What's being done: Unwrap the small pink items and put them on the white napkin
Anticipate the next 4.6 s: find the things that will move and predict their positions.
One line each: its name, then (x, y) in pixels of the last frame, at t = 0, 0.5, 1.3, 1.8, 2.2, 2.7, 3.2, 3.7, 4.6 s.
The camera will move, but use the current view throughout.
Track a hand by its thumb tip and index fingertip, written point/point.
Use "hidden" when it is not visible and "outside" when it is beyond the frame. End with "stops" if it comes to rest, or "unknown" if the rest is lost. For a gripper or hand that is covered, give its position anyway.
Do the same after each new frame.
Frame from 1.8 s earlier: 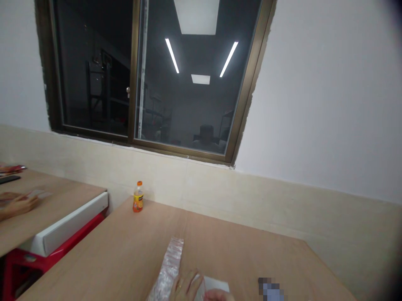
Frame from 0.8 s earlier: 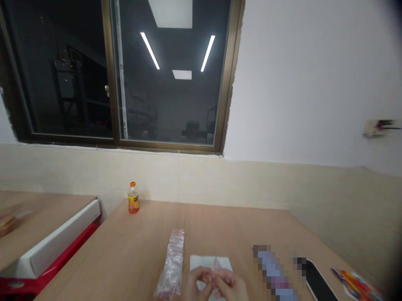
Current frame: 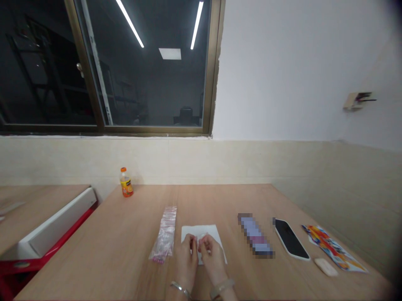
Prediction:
small clear zip bag: (199, 245) (202, 243) (215, 234) (215, 229) (204, 229) (203, 233) (208, 226) (226, 221) (228, 227)
small clear zip bag: (161, 249) (161, 249) (161, 249) (161, 249) (161, 249) (161, 249) (161, 249) (161, 249) (165, 239)
left hand: (195, 239)/(200, 244) (196, 238)/(198, 235) (203, 253)/(220, 239) (202, 244)/(198, 231) (199, 250)/(197, 235) (197, 251)/(196, 239) (199, 248)/(195, 236) (200, 253)/(194, 238) (171, 241)/(161, 229)
right hand: (199, 237)/(199, 247) (203, 244)/(203, 252) (218, 232)/(212, 232) (215, 229)/(213, 225) (199, 232)/(211, 223) (198, 238)/(205, 232) (200, 230)/(208, 226) (222, 222)/(234, 213) (225, 229)/(226, 217)

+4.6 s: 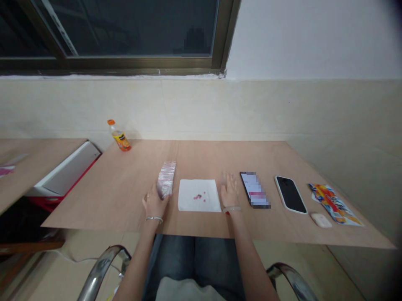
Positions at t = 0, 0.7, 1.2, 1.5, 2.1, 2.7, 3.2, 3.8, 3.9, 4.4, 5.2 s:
small clear zip bag: (163, 190) (189, 209) (200, 205) (199, 202) (196, 205) (192, 206) (193, 204) (197, 206) (197, 206) (200, 207) (201, 207)
left hand: (168, 193)/(157, 183) (190, 217)/(190, 197) (203, 216)/(202, 202) (200, 212)/(200, 204) (193, 206)/(195, 202) (184, 203)/(184, 202) (187, 205)/(187, 200) (186, 209)/(193, 208) (186, 210)/(194, 205) (197, 212)/(201, 210) (196, 211)/(199, 202)
right hand: (224, 185)/(226, 173) (193, 208)/(191, 208) (203, 205)/(199, 207) (202, 204)/(201, 207) (196, 205)/(193, 203) (199, 203)/(196, 209) (191, 206)/(192, 211) (199, 195)/(188, 204) (199, 196)/(189, 204) (201, 196)/(192, 199) (200, 201)/(201, 199)

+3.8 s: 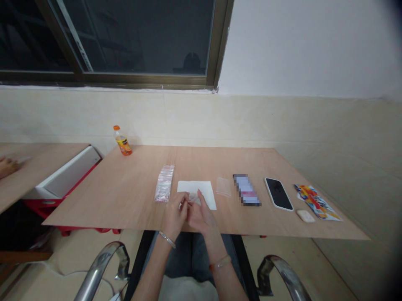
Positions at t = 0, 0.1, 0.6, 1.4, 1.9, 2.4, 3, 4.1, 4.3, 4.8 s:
small clear zip bag: (194, 199) (195, 199) (197, 200) (198, 200) (204, 197) (205, 197) (207, 195) (223, 187) stops
left hand: (185, 201)/(191, 200) (185, 201)/(192, 197) (194, 204)/(198, 202) (194, 204)/(196, 195) (191, 200)/(193, 197) (192, 212)/(190, 198) (189, 210)/(188, 199) (163, 192)/(157, 186) (164, 193)/(157, 188) (165, 191)/(156, 184)
right hand: (196, 190)/(186, 197) (196, 190)/(187, 197) (198, 191)/(190, 193) (197, 194)/(198, 192) (208, 194)/(208, 192) (198, 198)/(207, 193) (201, 195)/(213, 187) (216, 182)/(219, 176) (214, 185)/(217, 180) (215, 184)/(220, 175)

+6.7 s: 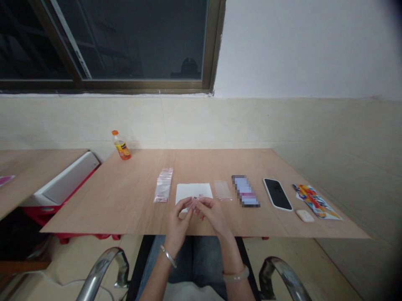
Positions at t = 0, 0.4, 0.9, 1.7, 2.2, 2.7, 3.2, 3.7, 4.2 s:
small clear zip bag: (193, 203) (192, 204) (188, 205) (198, 202) (208, 198) (206, 196) (215, 191) (221, 188) (222, 191)
bunch of small pink pieces: (194, 207) (194, 209) hidden hidden (189, 209) (184, 207) (181, 206) (183, 208) (193, 200)
left hand: (195, 207)/(194, 200) (190, 204)/(192, 206) (186, 202)/(185, 205) (192, 210)/(198, 200) (186, 197)/(193, 195) unknown
right hand: (195, 202)/(193, 206) (193, 204)/(190, 208) (189, 205)/(190, 211) (198, 195)/(194, 199) (199, 196)/(214, 187) (195, 198)/(218, 185) unknown

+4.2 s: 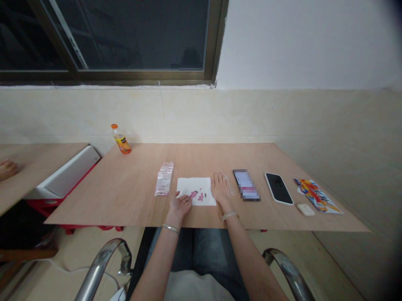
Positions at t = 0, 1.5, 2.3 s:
small clear zip bag: (162, 187) (163, 182) (177, 180)
left hand: (181, 192)/(186, 192) (171, 185)/(161, 181) (178, 188)/(178, 186)
right hand: (213, 181)/(217, 173) (211, 181)/(216, 174) (209, 185)/(206, 182)

